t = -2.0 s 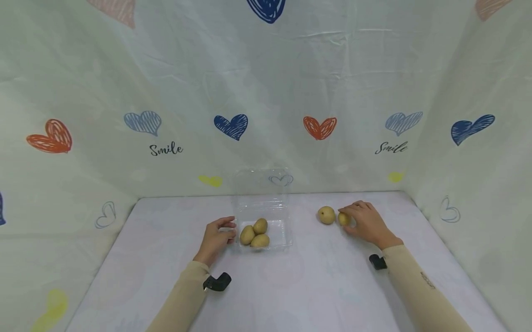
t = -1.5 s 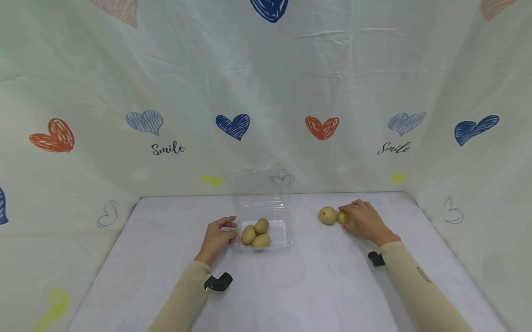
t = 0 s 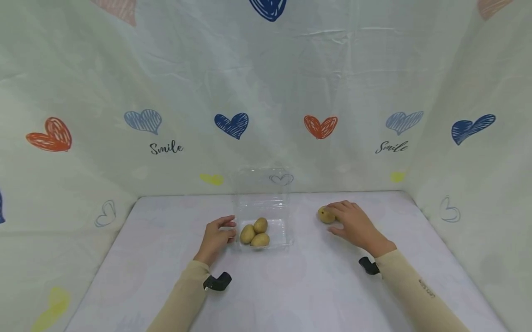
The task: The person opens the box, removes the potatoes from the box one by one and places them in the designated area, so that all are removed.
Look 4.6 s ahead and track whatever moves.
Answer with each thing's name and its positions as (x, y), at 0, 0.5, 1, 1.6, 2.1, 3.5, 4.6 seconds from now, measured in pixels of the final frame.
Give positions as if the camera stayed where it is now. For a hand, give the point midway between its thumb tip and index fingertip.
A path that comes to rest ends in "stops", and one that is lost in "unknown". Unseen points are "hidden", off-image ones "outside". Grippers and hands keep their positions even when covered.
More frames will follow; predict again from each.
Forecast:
right hand: (326, 221) (307, 227) (290, 230) (275, 231) (268, 236) (262, 245) (259, 246)

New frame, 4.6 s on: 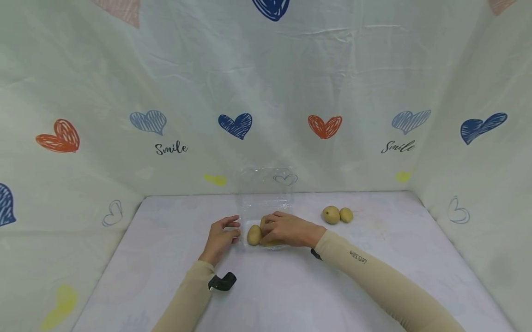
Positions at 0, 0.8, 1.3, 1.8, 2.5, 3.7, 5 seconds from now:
plump oval potato: (269, 241) (269, 242) (269, 242) (269, 241) (270, 241) (298, 228) (336, 230)
right hand: (263, 246) (265, 242) (265, 244) (264, 246) (263, 242) (292, 232) (333, 234)

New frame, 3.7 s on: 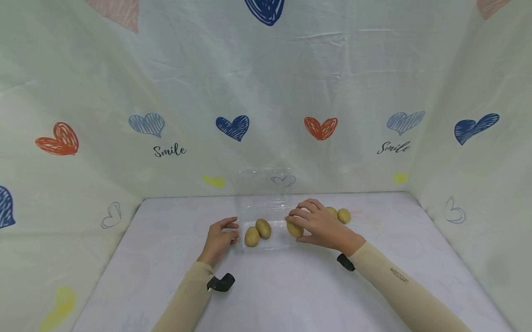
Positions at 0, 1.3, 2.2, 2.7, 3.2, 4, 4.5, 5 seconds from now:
plump oval potato: (295, 229) (333, 231) (340, 236) (338, 237) (335, 236) (330, 236) (330, 236) (327, 233)
right hand: (290, 233) (331, 234) (337, 239) (335, 239) (332, 239) (334, 238) (332, 238) (328, 236)

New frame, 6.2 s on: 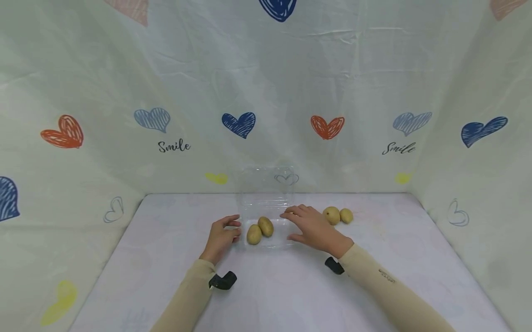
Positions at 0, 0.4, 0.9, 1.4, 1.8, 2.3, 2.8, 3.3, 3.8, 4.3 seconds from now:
long darker potato: (266, 226) (266, 226) (266, 226) (265, 226) (265, 226) (266, 228) (269, 230) (271, 225) (283, 226) (296, 230)
right hand: (282, 230) (271, 229) (267, 228) (264, 230) (263, 231) (264, 232) (265, 232) (268, 228) (279, 230) (294, 234)

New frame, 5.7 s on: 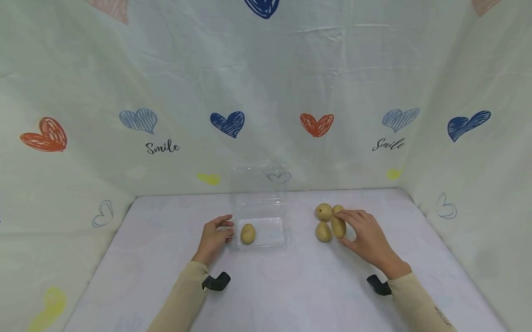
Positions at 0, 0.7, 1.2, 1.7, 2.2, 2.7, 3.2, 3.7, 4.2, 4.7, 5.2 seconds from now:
right hand: (338, 229) (347, 231) (346, 233) (342, 235) (341, 234) (341, 234) (340, 234) (340, 233) (334, 230) (314, 228) (284, 229)

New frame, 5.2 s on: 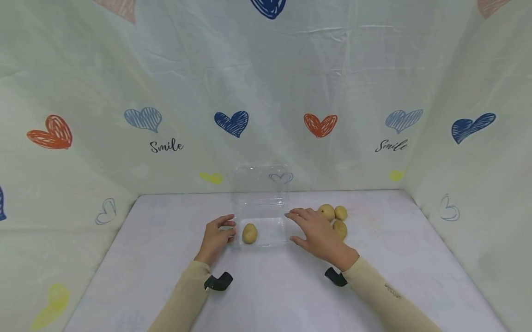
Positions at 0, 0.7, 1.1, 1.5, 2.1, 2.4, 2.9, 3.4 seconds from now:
right hand: (286, 229) (260, 231) (255, 230) (249, 232) stops

